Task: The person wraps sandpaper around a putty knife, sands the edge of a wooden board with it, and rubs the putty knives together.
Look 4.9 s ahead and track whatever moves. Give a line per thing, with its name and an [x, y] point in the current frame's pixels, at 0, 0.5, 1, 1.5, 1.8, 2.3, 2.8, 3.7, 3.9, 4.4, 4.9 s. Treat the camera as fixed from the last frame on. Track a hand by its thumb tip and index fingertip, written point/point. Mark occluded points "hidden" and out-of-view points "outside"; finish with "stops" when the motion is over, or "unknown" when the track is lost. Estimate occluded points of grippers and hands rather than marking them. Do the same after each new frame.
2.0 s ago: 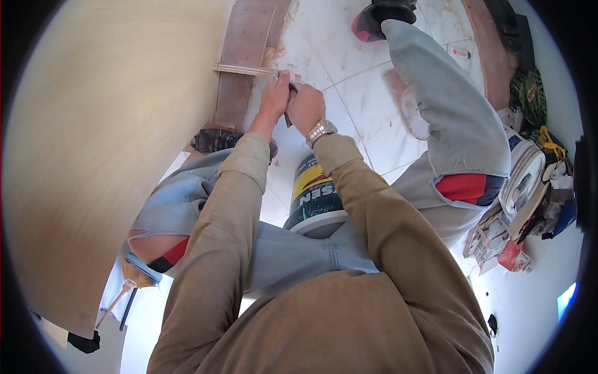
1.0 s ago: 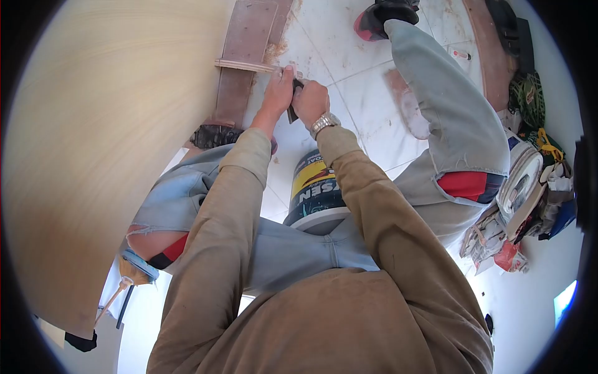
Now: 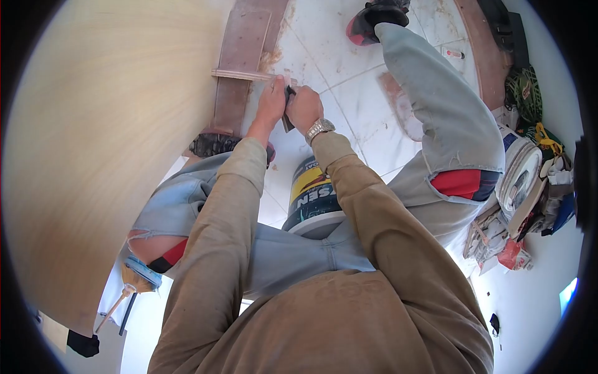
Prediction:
smaller dark metal putty knife: [292, 94] [290, 96] [294, 98] [292, 97] [290, 95] [295, 95] [290, 95] [288, 94] [288, 93] [305, 110] [285, 99]
left hand: [278, 74]/[287, 81] [281, 75]/[286, 81] [279, 76]/[285, 81] [280, 74]/[284, 77] [279, 74]/[286, 79] [284, 72]/[286, 75] [277, 71]/[287, 75] [279, 73]/[287, 76] [277, 72]/[284, 76] [289, 98]/[294, 87] [277, 80]/[279, 90]
right hand: [289, 98]/[292, 96] [288, 103]/[291, 101] [291, 97]/[292, 94] [291, 91]/[294, 91] [288, 97]/[289, 94] [295, 98]/[295, 94] [289, 94]/[289, 90] [285, 103]/[288, 97] [287, 102]/[290, 96] [298, 95]/[296, 84] [288, 103]/[289, 99]

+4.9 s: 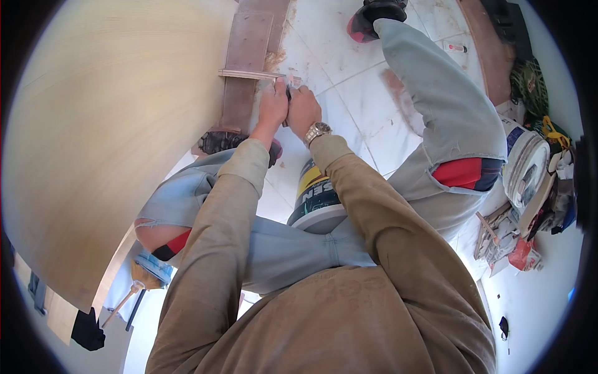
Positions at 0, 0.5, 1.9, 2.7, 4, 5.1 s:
right hand: [291, 100]/[292, 96] [288, 97]/[289, 90] [289, 93]/[288, 88] [292, 85]/[292, 85] [294, 100]/[295, 95] [298, 97]/[295, 97]

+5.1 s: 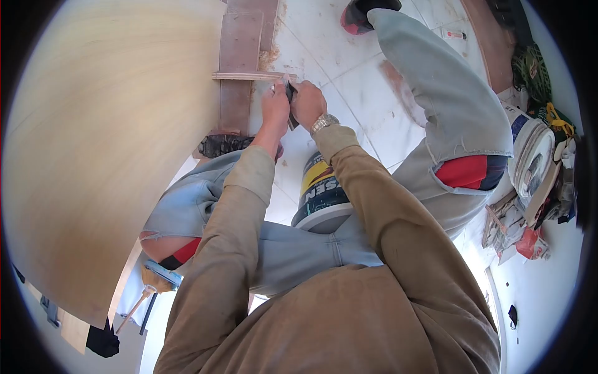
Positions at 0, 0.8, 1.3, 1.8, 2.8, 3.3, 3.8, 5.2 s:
smaller dark metal putty knife: [292, 93] [294, 91] [291, 88] [292, 89] [293, 92] [294, 89] [303, 108] [291, 105]
left hand: [277, 84]/[289, 87] [279, 81]/[290, 87] [279, 80]/[291, 86] [279, 82]/[289, 86] [283, 87]/[291, 90] [284, 83]/[291, 85] [285, 82]/[286, 83] [275, 78]/[275, 87]
right hand: [294, 96]/[292, 96] [295, 93]/[297, 93] [292, 87]/[291, 86] [295, 93]/[295, 92] [294, 95]/[296, 91] [295, 91]/[299, 91] [293, 90]/[292, 84] [289, 93]/[286, 84]

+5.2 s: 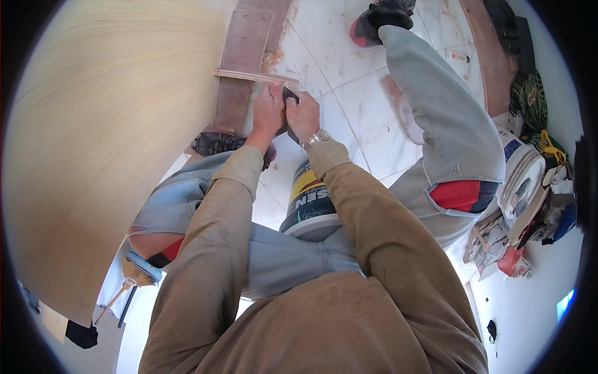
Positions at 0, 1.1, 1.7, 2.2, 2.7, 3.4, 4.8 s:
smaller dark metal putty knife: [292, 110] [291, 100] [288, 98] [289, 98] [291, 99] [305, 112] [293, 104]
left hand: [279, 82]/[278, 90] [288, 79]/[284, 87] [281, 81]/[285, 91] [285, 82]/[287, 93] [285, 89]/[285, 99] [285, 99]/[288, 95] [284, 82]/[284, 89]
right hand: [291, 98]/[289, 89] [292, 103]/[292, 92] [290, 106]/[293, 97] [288, 111]/[290, 101] [290, 105]/[293, 99] [303, 100]/[300, 93] [292, 107]/[291, 98]

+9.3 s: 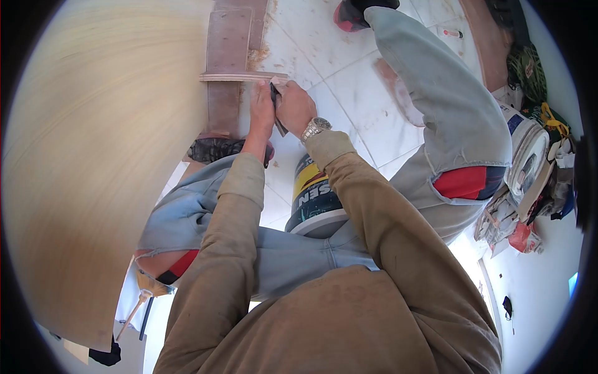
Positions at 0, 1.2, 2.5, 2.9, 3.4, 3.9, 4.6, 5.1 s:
right hand: [281, 97]/[278, 90] [281, 107]/[281, 98] [284, 104]/[280, 89] [283, 110]/[282, 97] [280, 104]/[281, 94] [279, 104]/[279, 95] stops

